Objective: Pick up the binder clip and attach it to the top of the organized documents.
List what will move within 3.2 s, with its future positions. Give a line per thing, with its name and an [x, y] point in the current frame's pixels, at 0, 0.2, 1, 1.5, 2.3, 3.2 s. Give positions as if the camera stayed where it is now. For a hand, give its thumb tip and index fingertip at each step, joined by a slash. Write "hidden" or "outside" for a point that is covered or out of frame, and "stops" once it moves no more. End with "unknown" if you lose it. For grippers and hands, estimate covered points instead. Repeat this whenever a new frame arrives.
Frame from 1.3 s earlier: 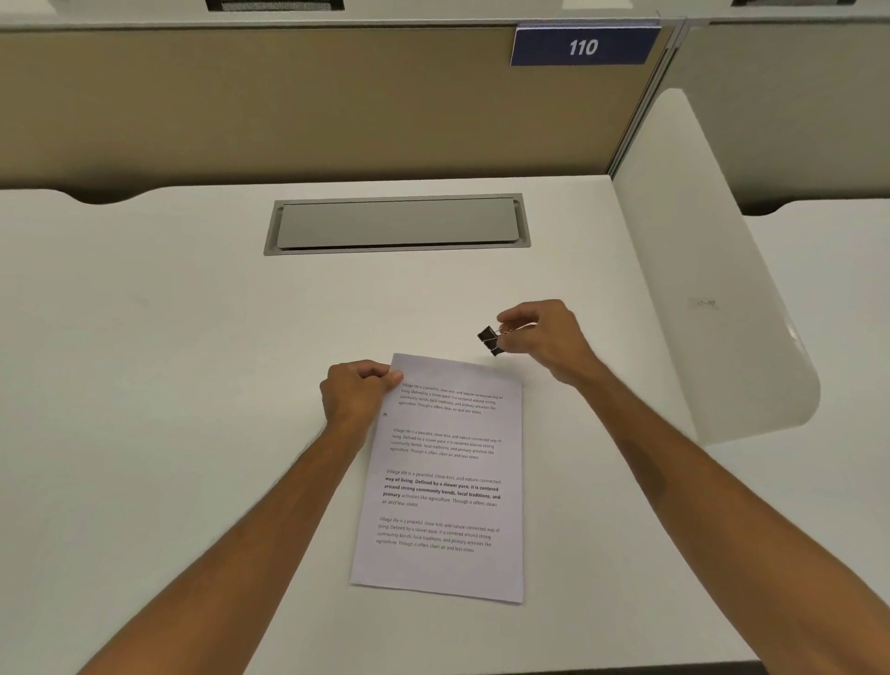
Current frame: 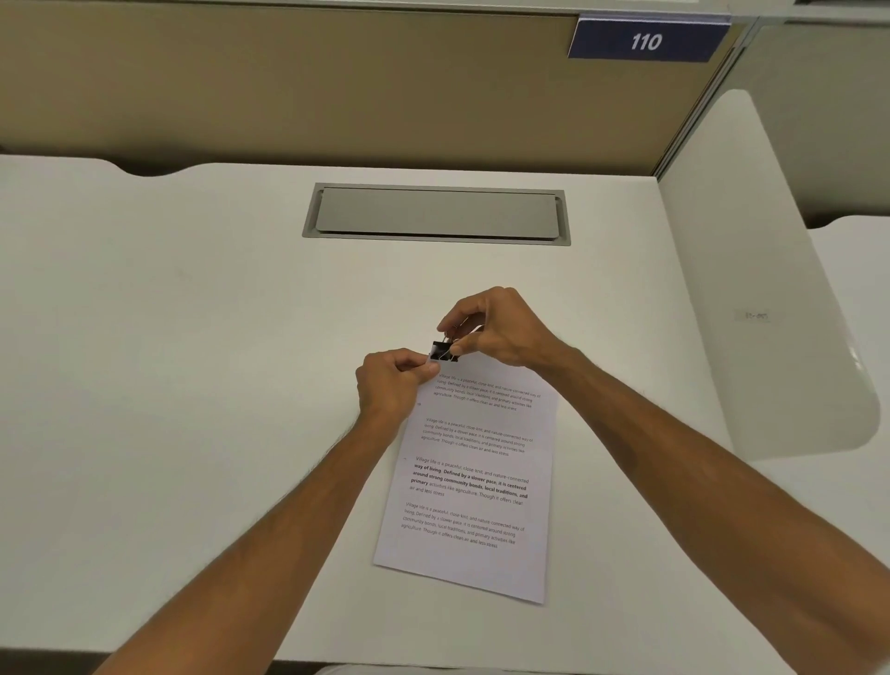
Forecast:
black binder clip: [444, 351] [443, 348] [408, 334] [467, 298] [575, 238] [573, 251]
stack of printed white documents: [471, 470] [471, 471] [477, 446] [528, 409] [626, 317] [621, 330]
left hand: [436, 366]/[431, 364] [436, 364]/[429, 361] [407, 355]/[401, 351] [444, 417]/[453, 414] [559, 328]/[567, 324] [559, 337]/[561, 335]
right hand: [454, 351]/[445, 329] [450, 353]/[442, 313] [548, 463]/[540, 461] [601, 430]/[591, 425] [701, 338]/[692, 338] [695, 352]/[688, 345]

